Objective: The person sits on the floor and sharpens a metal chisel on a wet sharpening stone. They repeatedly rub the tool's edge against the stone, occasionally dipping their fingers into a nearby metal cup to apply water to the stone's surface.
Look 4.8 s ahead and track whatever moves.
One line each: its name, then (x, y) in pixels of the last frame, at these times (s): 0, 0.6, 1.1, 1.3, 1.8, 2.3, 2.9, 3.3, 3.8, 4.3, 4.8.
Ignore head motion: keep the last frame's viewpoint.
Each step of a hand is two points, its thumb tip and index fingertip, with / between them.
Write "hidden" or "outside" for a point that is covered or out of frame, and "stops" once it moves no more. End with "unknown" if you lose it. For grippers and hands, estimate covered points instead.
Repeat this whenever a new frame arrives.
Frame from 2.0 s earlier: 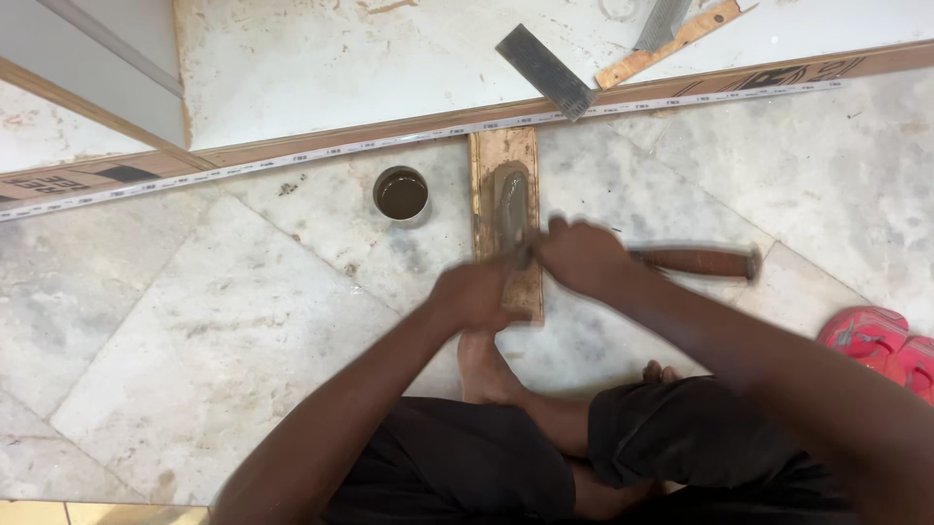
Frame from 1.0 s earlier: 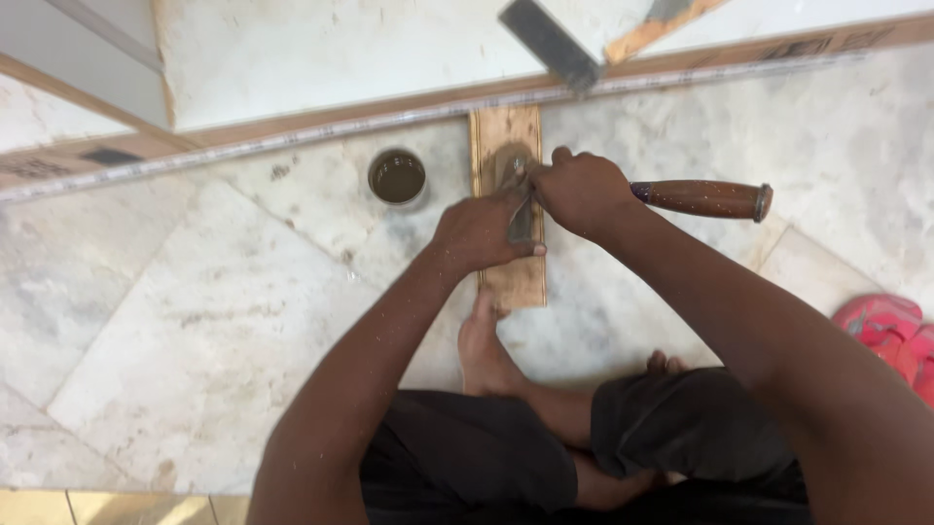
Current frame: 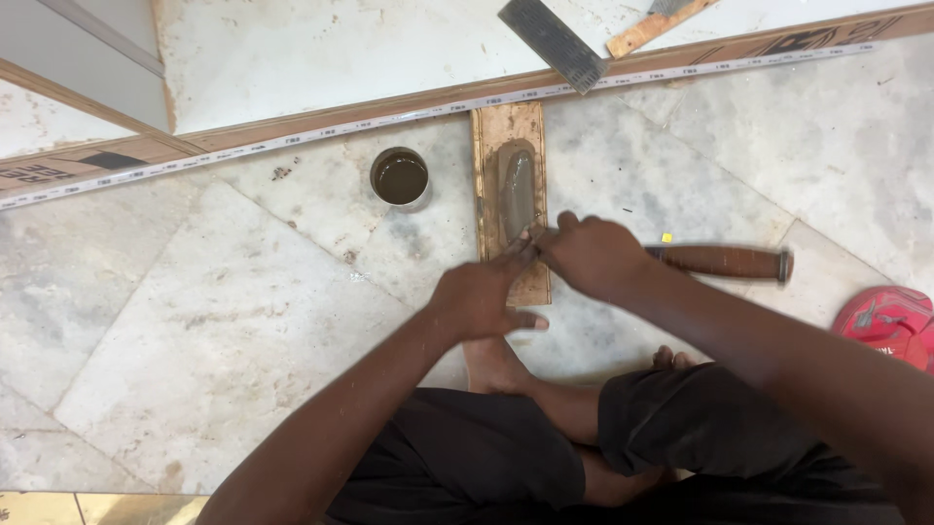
wide metal chisel with wooden handle: (657, 255) (652, 204) (654, 193) (662, 274) (656, 214) (653, 191) (656, 261) (657, 261) (651, 196) (655, 188) (631, 361)
left hand: (541, 321)/(533, 236) (536, 265)/(526, 185) (553, 256)/(532, 170) (543, 332)/(536, 244) (535, 283)/(531, 190) (540, 276)/(533, 183) (531, 333)/(531, 239) (533, 334)/(532, 245) (540, 275)/(528, 191) (552, 243)/(541, 156) (581, 288)/(579, 280)
right hand: (554, 255)/(544, 234) (555, 211)/(547, 196) (556, 191)/(557, 181) (557, 257)/(546, 238) (556, 214)/(554, 202) (557, 189)/(552, 174) (556, 245)/(541, 220) (550, 252)/(536, 227) (551, 201)/(546, 188) (550, 172)/(549, 151) (651, 261)/(583, 269)

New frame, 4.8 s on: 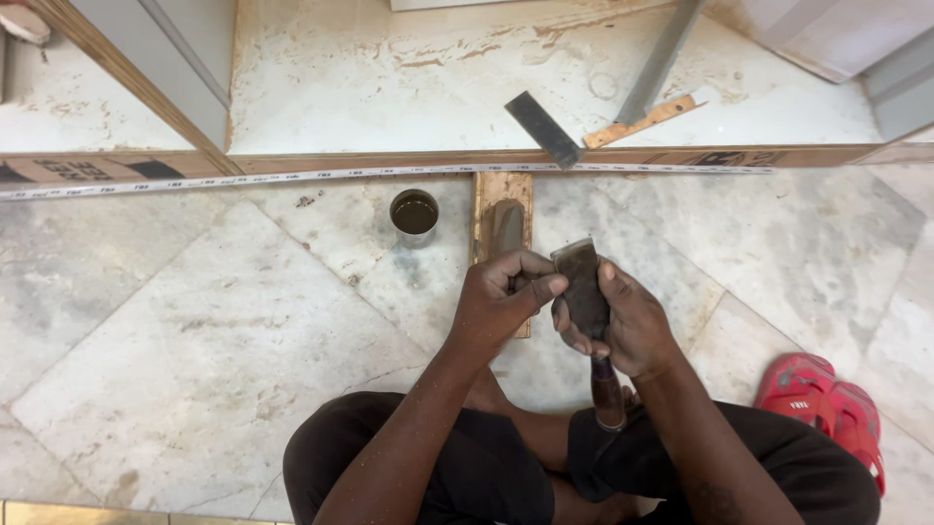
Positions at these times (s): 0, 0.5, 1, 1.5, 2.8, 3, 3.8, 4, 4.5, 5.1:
wide metal chisel with wooden handle: (598, 344) (591, 359) (586, 343) (589, 351) (626, 321) (630, 324) (600, 335) (599, 334) (580, 267) (604, 258)
left hand: (561, 283)/(559, 283) (567, 289)/(569, 282) (597, 318)/(578, 246) (565, 296)/(561, 237) (455, 282)/(461, 268) (462, 284)/(458, 281) (576, 300)/(564, 304) (572, 298)/(561, 303) (500, 259)/(490, 260) (522, 310)/(512, 262)
right hand: (613, 261)/(562, 274) (631, 274)/(576, 287) (637, 287)/(584, 270) (632, 284)/(585, 284) (661, 266)/(624, 272) (667, 267)/(627, 272) (620, 283)/(573, 294) (617, 282)/(571, 293) (557, 266)/(555, 250) (524, 266)/(515, 251)

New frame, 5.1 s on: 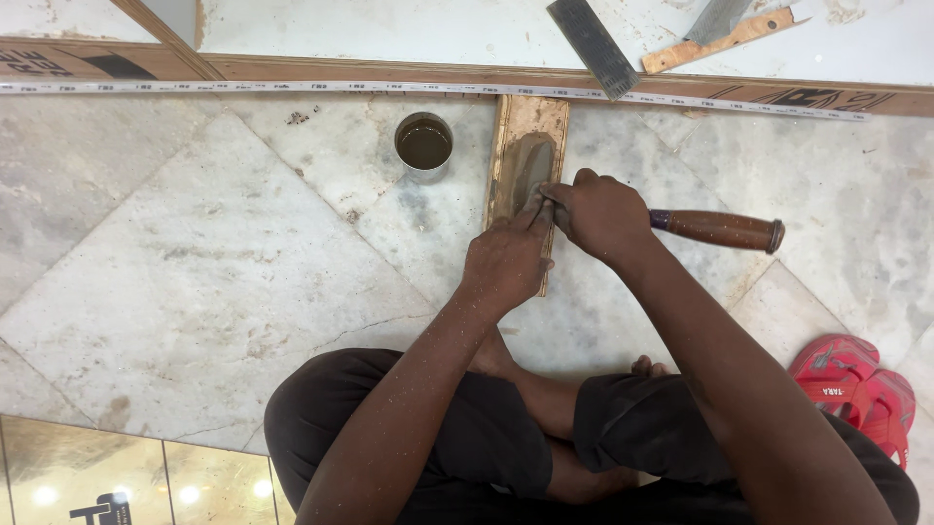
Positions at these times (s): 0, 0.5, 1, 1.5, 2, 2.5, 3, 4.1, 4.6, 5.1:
wide metal chisel with wooden handle: (658, 219) (657, 235) (653, 215) (651, 208) (652, 260) (649, 262) (652, 236) (657, 273) (653, 260) (649, 221)
left hand: (547, 269)/(542, 210) (541, 268)/(542, 215) (529, 247)/(541, 199) (544, 256)/(544, 192) (530, 299)/(535, 229) (525, 297)/(532, 229) (544, 278)/(540, 211) (533, 309)/(541, 236) (534, 290)/(536, 218) (544, 263)/(543, 196)
right hand: (556, 215)/(547, 195) (558, 219)/(548, 207) (558, 200)/(554, 184) (558, 198)/(550, 177) (557, 238)/(551, 225) (557, 238)/(550, 215) (559, 219)/(554, 197) (556, 244)/(552, 223) (555, 225)/(549, 202) (558, 203)/(549, 176)

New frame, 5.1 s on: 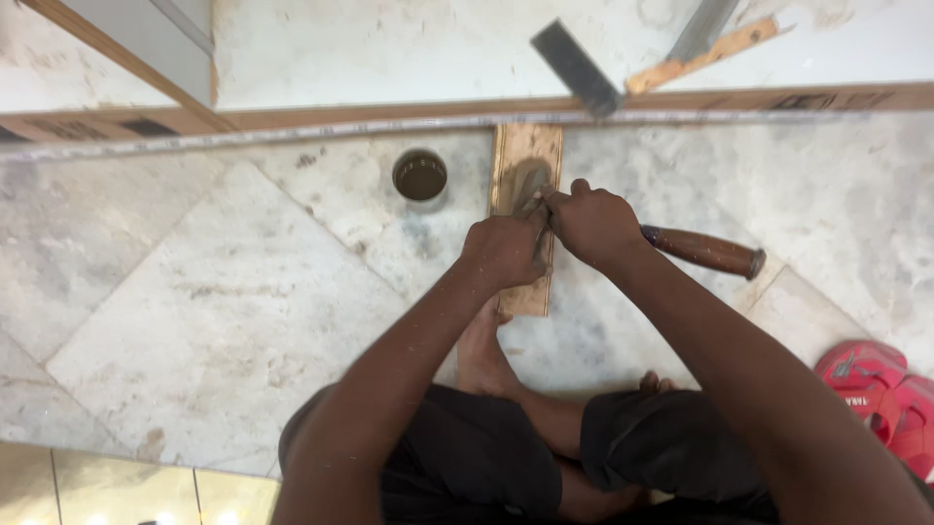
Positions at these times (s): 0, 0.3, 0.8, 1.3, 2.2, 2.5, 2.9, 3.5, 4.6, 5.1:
wide metal chisel with wooden handle: (648, 233) (649, 280) (644, 244) (645, 218) (703, 327) (755, 352) (839, 377) (846, 368) (806, 338) (774, 328)
left hand: (547, 281)/(542, 216) (539, 317)/(534, 242) (538, 280)/(535, 223) (553, 255)/(548, 202) (523, 276)/(497, 218) (531, 273)/(510, 231) (756, 345)/(725, 259) (878, 387)/(805, 256) (469, 229)/(470, 209) (469, 228)/(472, 214)
right hand: (557, 222)/(547, 197) (557, 254)/(547, 230) (549, 234)/(549, 215) (563, 200)/(551, 182) (734, 247)/(666, 267) (800, 257)/(712, 275) (931, 287)/(791, 283) (923, 271)/(788, 243) (894, 249)/(770, 240) (847, 240)/(738, 232)

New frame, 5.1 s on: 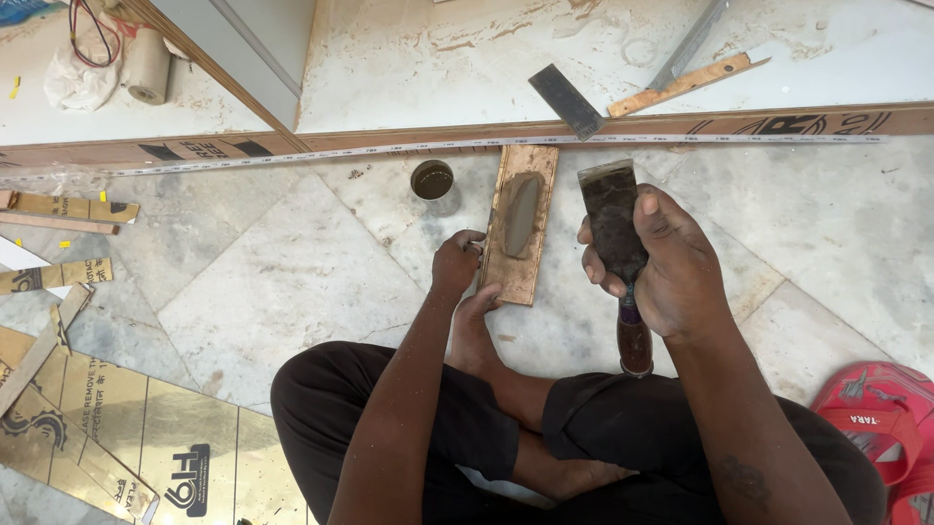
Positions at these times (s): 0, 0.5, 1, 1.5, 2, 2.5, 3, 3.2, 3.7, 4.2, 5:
wide metal chisel with wooden handle: (626, 283) (626, 281) (645, 253) (646, 257) (668, 281) (637, 285) (621, 239) (623, 252) (626, 246) (629, 226) (631, 234)
left hand: (475, 246)/(480, 236) (478, 248)/(477, 242) (572, 246)/(580, 212) (566, 240)/(580, 236) (535, 253)/(537, 235) (508, 287)/(519, 253) (496, 264)/(519, 236) (511, 282)/(517, 243) (515, 280)/(516, 241) (528, 273)/(524, 235) (528, 275)/(536, 221)
right hand: (657, 193)/(601, 202) (640, 190)/(598, 208) (574, 243)/(617, 196) (571, 242)/(617, 192) (568, 247)/(589, 207) (543, 273)/(547, 248) (533, 243)/(532, 226) (534, 248)/(537, 229) (538, 240)/(544, 224) (547, 225)/(552, 219) (549, 230)/(554, 220)

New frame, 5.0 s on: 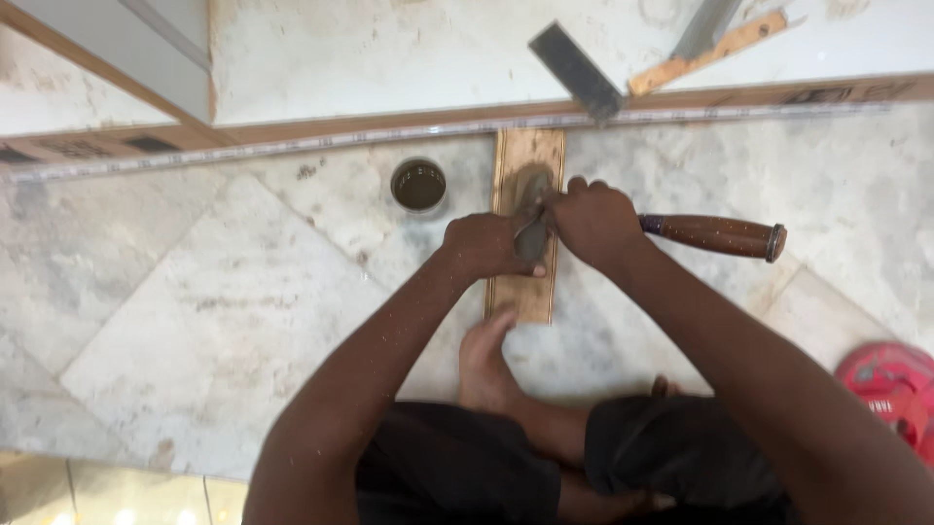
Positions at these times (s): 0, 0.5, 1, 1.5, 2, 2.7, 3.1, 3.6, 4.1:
wide metal chisel with wooden handle: (654, 225) (657, 258) (659, 282) (664, 260) (660, 234) (661, 287) (661, 277) (662, 239) (666, 230)
left hand: (539, 280)/(534, 209) (535, 312)/(526, 255) (524, 342)/(526, 259) (533, 311)/(531, 232) (547, 296)/(534, 225) (525, 338)/(538, 256) (521, 324)/(535, 249) (545, 292)/(540, 212) (552, 285)/(543, 206)
right hand: (555, 223)/(559, 209) (564, 251)/(561, 243) (556, 273)/(549, 244) (563, 244)/(558, 231) (557, 230)/(560, 212) (556, 274)/(549, 248) (561, 262)/(559, 248) (559, 230)/(561, 213) (561, 223)/(563, 202)

